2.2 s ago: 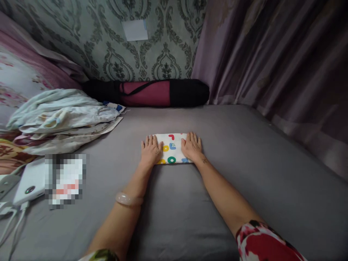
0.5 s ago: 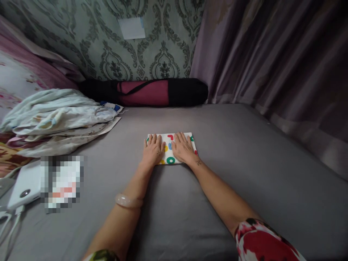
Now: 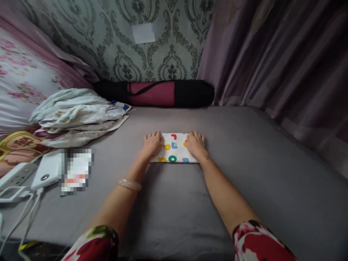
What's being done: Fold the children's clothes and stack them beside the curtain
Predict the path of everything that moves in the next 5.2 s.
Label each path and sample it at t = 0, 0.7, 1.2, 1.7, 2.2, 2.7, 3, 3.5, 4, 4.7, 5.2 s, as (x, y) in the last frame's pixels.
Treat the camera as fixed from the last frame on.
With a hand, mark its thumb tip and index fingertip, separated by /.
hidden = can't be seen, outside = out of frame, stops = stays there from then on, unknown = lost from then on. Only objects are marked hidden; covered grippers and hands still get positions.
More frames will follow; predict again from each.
white cloth with colorful letter print: (173, 148) (172, 148) (173, 147) (180, 135) (178, 140) stops
left hand: (162, 137)/(161, 134) (162, 140)/(163, 136) (168, 136)/(166, 133) (166, 124)/(164, 120) (154, 148)/(166, 143) (156, 143)/(166, 139) (175, 138)/(174, 130) (177, 140)/(174, 133) (169, 137)/(164, 133) (161, 136)/(164, 130) (151, 133)/(152, 126)
right hand: (188, 136)/(188, 136) (189, 138)/(188, 133) (194, 140)/(187, 129) (200, 127)/(196, 125) (201, 145)/(191, 145) (192, 136)/(185, 134) (180, 138)/(180, 129) (180, 141)/(178, 134) (187, 138)/(190, 131) (173, 138)/(175, 131) (169, 137)/(170, 130)

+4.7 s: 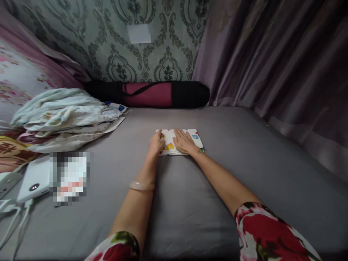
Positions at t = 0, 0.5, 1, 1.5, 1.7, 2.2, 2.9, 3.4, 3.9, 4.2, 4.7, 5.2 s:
left hand: (161, 136)/(163, 131) (150, 134)/(151, 127) (151, 134)/(151, 127) (156, 132)/(159, 125) (168, 134)/(170, 128) (175, 140)/(173, 134) (171, 138)/(168, 133) (167, 137)/(160, 133) (164, 138)/(160, 135) (157, 140)/(156, 142) (159, 142)/(156, 141) (163, 135)/(159, 130)
right hand: (174, 138)/(174, 131) (169, 137)/(170, 131) (158, 135)/(160, 128) (165, 132)/(166, 126) (177, 135)/(176, 129) (177, 138)/(176, 132) (183, 137)/(185, 131) unknown

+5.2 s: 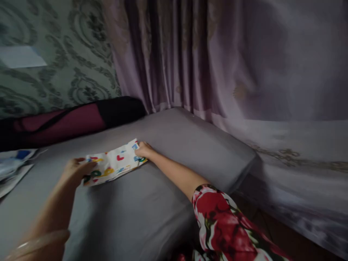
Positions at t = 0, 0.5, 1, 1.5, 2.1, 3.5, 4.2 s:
white cloth with colorful letter print: (114, 163) (155, 145) (201, 134) (205, 135) stops
left hand: (97, 162)/(90, 158) (139, 144)/(138, 139) (190, 138)/(187, 131) (193, 144)/(193, 135) (193, 142)/(191, 137) unknown
right hand: (136, 155)/(136, 151) (171, 139)/(169, 137) (214, 128)/(210, 125) (218, 128)/(214, 125) (218, 129)/(215, 126) (189, 137)/(189, 132) (189, 138)/(188, 134)

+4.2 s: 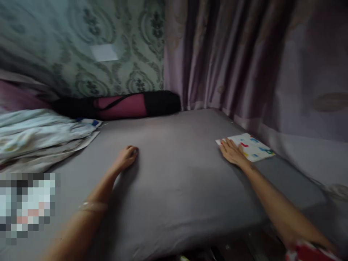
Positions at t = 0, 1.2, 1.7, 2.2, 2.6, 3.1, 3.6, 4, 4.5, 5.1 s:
white long-sleeved baby shirt: (30, 125) (30, 125) (34, 118) (37, 111) (40, 105) (103, 108) (139, 121) (159, 124) (145, 132) (149, 137)
left hand: (137, 153)/(140, 151) (46, 140)/(49, 138) unknown
right hand: (222, 146)/(222, 142) (145, 171)/(145, 161) (144, 172)/(144, 162) (145, 171)/(144, 161) (144, 171)/(144, 161) (144, 170)/(145, 161) (147, 165)/(142, 155) (148, 156)/(145, 141) (155, 146)/(153, 138) (162, 138)/(158, 137)

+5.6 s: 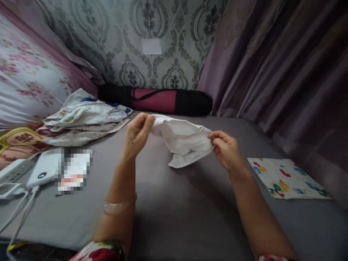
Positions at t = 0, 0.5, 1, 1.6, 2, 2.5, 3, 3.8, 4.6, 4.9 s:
white long-sleeved baby shirt: (182, 140) (178, 169) (177, 170) (176, 168) (177, 153) (176, 127) (186, 112) (188, 118) (185, 115) (185, 118)
left hand: (154, 119)/(154, 127) (170, 143)/(169, 135) (169, 140)/(168, 144) (166, 135)/(162, 140) (159, 111)/(157, 114) (156, 97)/(155, 99) (150, 80)/(152, 82) (165, 88)/(165, 90) (158, 86)/(158, 90) (156, 87)/(157, 90)
right hand: (213, 140)/(208, 138) (206, 139)/(204, 135) (203, 143)/(200, 144) (204, 142)/(202, 144) (217, 120)/(213, 121) (219, 103)/(215, 105) (233, 87)/(224, 91) (226, 93)/(220, 97) (229, 93)/(223, 95) (229, 95)/(221, 98)

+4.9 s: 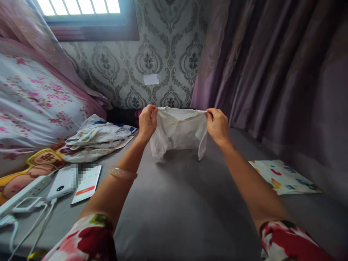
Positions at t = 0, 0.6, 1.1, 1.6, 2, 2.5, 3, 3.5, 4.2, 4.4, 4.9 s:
white long-sleeved baby shirt: (179, 130) (181, 144) (171, 176) (178, 188) (174, 178) (174, 167) (174, 168) (174, 167) (175, 165) (173, 164) (172, 164)
left hand: (157, 109)/(158, 111) (147, 119)/(149, 117) (133, 128)/(134, 126) (159, 151)/(159, 152) (160, 147)/(159, 147) (161, 140)/(161, 141) (164, 141)/(163, 142) (165, 140)/(162, 141) (189, 147)/(192, 146) stops
right hand: (208, 111)/(204, 113) (218, 125)/(212, 119) (209, 130)/(203, 128) (193, 154)/(193, 155) (192, 149)/(190, 150) (189, 142)/(188, 143) (183, 140)/(183, 142) (183, 140)/(183, 140) (209, 162)/(214, 163) (211, 164)/(213, 164) (220, 149)/(221, 149)

